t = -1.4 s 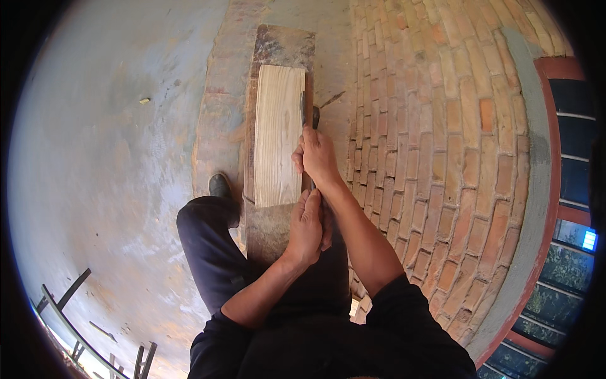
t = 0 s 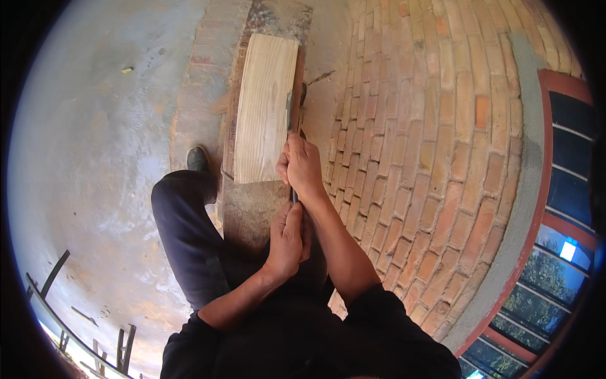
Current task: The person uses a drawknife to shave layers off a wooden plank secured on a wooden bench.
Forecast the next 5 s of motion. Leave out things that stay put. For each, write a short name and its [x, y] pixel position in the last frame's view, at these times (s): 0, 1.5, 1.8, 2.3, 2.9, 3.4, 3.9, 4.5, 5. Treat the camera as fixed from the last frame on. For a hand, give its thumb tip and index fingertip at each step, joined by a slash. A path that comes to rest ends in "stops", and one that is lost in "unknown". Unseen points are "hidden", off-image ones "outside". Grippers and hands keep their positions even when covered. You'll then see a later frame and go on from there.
metal drawknife with bent shank and wooden handle: [294, 169] [297, 150] [295, 165] [296, 153] [293, 165] [294, 166] [294, 175] [296, 153] [293, 173]
left hand: [298, 198]/[309, 213] [299, 186]/[312, 203] [299, 196]/[312, 212] [300, 193]/[311, 212] [295, 195]/[309, 218] [297, 187]/[313, 209] [296, 206]/[310, 224] [299, 178]/[311, 198] [298, 195]/[310, 217]
right hand: [293, 124]/[291, 154] [296, 113]/[293, 142] [295, 122]/[293, 151] [296, 118]/[295, 147] [296, 125]/[296, 152] [296, 113]/[295, 144] [295, 136]/[297, 167] [298, 114]/[300, 144] [295, 133]/[296, 164]

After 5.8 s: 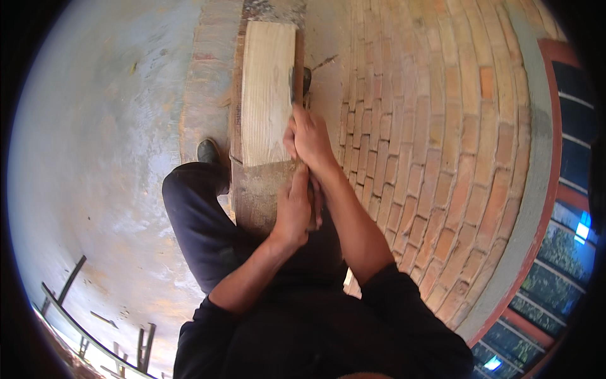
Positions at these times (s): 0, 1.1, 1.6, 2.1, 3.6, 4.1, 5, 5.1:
metal drawknife with bent shank and wooden handle: [299, 138] [291, 122] [256, 199] [349, 220] [356, 186] [353, 189] [339, 183] [342, 182]
left hand: [302, 166]/[316, 187] [293, 132]/[306, 151] [274, 201]/[280, 226] [339, 246]/[330, 244] [303, 224]/[307, 201] [300, 212]/[308, 194] [479, 370]/[476, 342] [458, 307]/[448, 297]
right hand: [297, 103]/[300, 133] [314, 103]/[303, 124] [317, 167]/[312, 169] [344, 199]/[334, 203] [354, 178]/[346, 186] [353, 179]/[344, 184] [343, 172]/[335, 177] [342, 173]/[333, 178]

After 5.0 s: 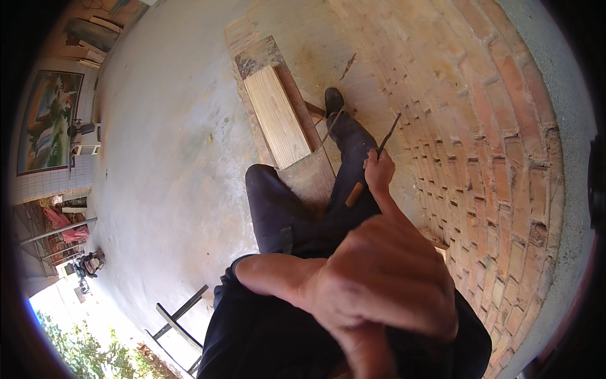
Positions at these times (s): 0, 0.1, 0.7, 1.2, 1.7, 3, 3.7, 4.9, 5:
metal drawknife with bent shank and wooden handle: [375, 159] [379, 158] [380, 159] [349, 118] [309, 126] [292, 116] [289, 112] [281, 100] [286, 105]
left hand: [392, 370]/[443, 308] [399, 233]/[402, 223] [263, 218]/[274, 214] [249, 229]/[260, 226] [258, 113]/[256, 111] [294, 132]/[314, 144] [294, 129]/[307, 139] [283, 108]/[289, 121] [288, 115]/[295, 127]
right hand: [372, 148]/[370, 156] [372, 150]/[370, 158] [379, 148]/[375, 154] [345, 112]/[338, 118] [315, 145]/[313, 130] [285, 102]/[289, 114] [284, 96]/[292, 110] [281, 95]/[286, 96] [285, 101]/[288, 99]

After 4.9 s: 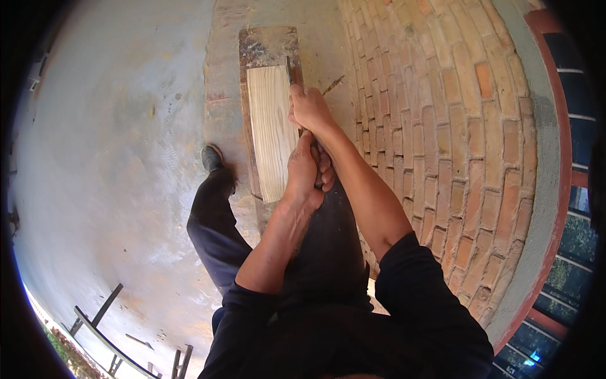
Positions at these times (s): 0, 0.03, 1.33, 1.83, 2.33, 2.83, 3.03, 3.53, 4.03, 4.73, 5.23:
metal drawknife with bent shank and wooden handle: [299, 117] [304, 126] [314, 130] [305, 128] [320, 159] [308, 151] [304, 116] [312, 137] [308, 162] [284, 154] [294, 160]
left hand: [309, 135]/[318, 158] [313, 146]/[323, 169] [315, 146]/[327, 161] [317, 154]/[331, 173] [319, 174]/[333, 193] [315, 169]/[327, 184] [312, 137]/[326, 155] [314, 154]/[327, 170] [317, 180]/[330, 195] [298, 172]/[307, 189] [289, 160]/[299, 175]
right hand: [291, 105]/[295, 108] [294, 113]/[298, 113] [295, 107]/[296, 110] [300, 109]/[303, 127] [302, 123]/[304, 143] [301, 116]/[303, 138] [298, 91]/[300, 109] [294, 119]/[299, 125] [302, 131]/[301, 150] [286, 128]/[283, 142] [329, 223]/[334, 222]

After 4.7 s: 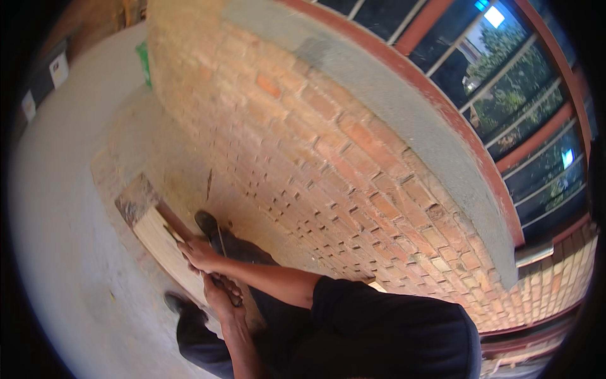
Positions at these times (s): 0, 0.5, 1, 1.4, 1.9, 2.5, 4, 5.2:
metal drawknife with bent shank and wooden handle: [201, 262] [207, 262] [206, 261] [206, 260] [203, 265] [214, 251] [218, 251] [236, 272]
left hand: [214, 268]/[227, 275] [206, 264]/[219, 269] [202, 262]/[215, 268] [202, 263]/[216, 269] [201, 265]/[215, 270] [223, 258]/[239, 263] [232, 267]/[250, 271] [245, 285]/[262, 288]
right hand: [192, 245]/[200, 255] [275, 284]/[279, 281] [272, 281]/[277, 279] [271, 279]/[278, 279] [272, 279]/[278, 278] [199, 233]/[209, 245] [202, 234]/[215, 248] [211, 251]/[227, 264]

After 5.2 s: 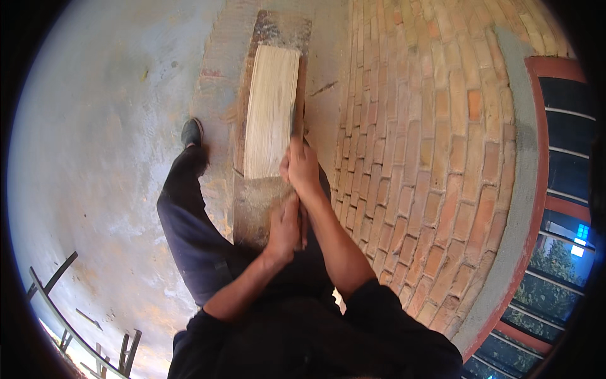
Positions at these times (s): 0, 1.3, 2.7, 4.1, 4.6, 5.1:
metal drawknife with bent shank and wooden handle: [296, 172] [292, 173] [291, 184] [281, 188] [296, 165] [296, 185]
left hand: [293, 192]/[304, 210] [294, 202]/[306, 221] [295, 207]/[307, 226] [283, 213]/[292, 227] [298, 190]/[308, 208] [299, 204]/[311, 224]
right hand: [292, 132]/[294, 157] [295, 141]/[295, 169] [294, 151]/[290, 178] [270, 153]/[264, 166] [296, 130]/[295, 156] [294, 144]/[297, 168]

